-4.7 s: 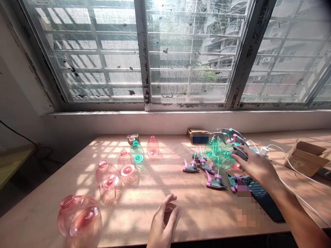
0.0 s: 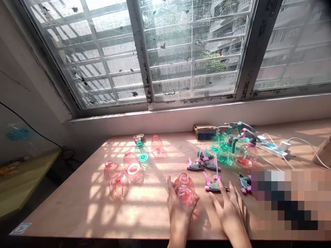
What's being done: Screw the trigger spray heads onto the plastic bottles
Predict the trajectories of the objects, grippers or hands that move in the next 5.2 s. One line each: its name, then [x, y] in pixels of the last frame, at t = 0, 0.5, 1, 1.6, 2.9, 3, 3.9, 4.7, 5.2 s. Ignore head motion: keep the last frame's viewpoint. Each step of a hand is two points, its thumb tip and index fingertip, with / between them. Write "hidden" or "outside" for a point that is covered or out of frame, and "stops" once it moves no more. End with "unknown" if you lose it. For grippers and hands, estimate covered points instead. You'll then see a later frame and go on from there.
pink translucent plastic bottle: [185, 191] [176, 187] [163, 191] [166, 193] [178, 192] [178, 191] [178, 189] [180, 186] [182, 186]
pink and grey trigger spray head: [214, 186] [215, 188] [225, 194] [224, 197] [210, 200] [210, 199] [212, 202] [216, 199] [216, 197]
left hand: [193, 197]/[173, 177] [176, 195]/[158, 182] [143, 193]/[148, 186] [146, 192]/[151, 185] [169, 191]/[163, 180] [175, 193]/[164, 180] [179, 196]/[168, 180] [167, 190]/[166, 181] [178, 193]/[169, 180]
right hand: [214, 191]/[218, 181] [207, 191]/[214, 183] [241, 189]/[219, 190] [232, 190]/[219, 190] [193, 198]/[197, 198] [194, 199]/[198, 197] [195, 201]/[198, 201] [196, 197]/[200, 191] [197, 196]/[202, 195]

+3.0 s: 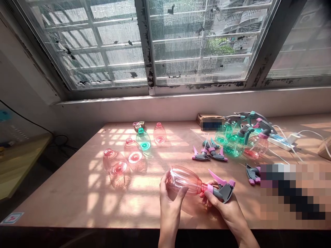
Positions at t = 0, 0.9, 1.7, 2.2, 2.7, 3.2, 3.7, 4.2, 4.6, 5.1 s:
pink translucent plastic bottle: [185, 182] [186, 180] [188, 177] [190, 177] [185, 180] [185, 179] [188, 179] [189, 179] [187, 181] [190, 177]
left hand: [183, 184]/[169, 170] [189, 188]/[173, 170] [175, 181]/[172, 171] [186, 185]/[175, 170] [184, 184]/[171, 170] [182, 183]/[172, 170] [184, 188]/[172, 169] [180, 187]/[172, 170] [178, 183]/[169, 169] [181, 184]/[174, 169]
right hand: [204, 191]/[206, 188] [205, 193]/[206, 193] [206, 188]/[207, 182] [207, 188]/[210, 186] [204, 190]/[204, 181] [204, 191]/[206, 183] [207, 188]/[209, 185] [208, 186]/[211, 188] [205, 190]/[207, 186] [209, 186]/[211, 184]

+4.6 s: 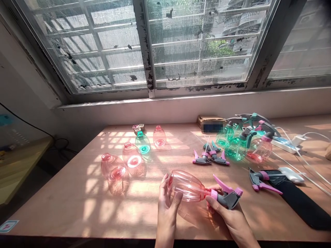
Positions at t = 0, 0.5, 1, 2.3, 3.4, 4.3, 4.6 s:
pink translucent plastic bottle: [187, 187] [190, 182] [191, 181] [188, 185] [189, 183] [187, 184] [189, 182]
left hand: [178, 188]/[168, 174] [181, 190]/[173, 173] [182, 192]/[173, 174] [177, 187]/[172, 174] [184, 194]/[172, 176] stops
right hand: [206, 197]/[209, 192] [211, 192]/[212, 190] [210, 193]/[213, 192] [210, 193]/[211, 188] [209, 194]/[211, 188] [206, 196]/[209, 188] [208, 193]/[211, 190]

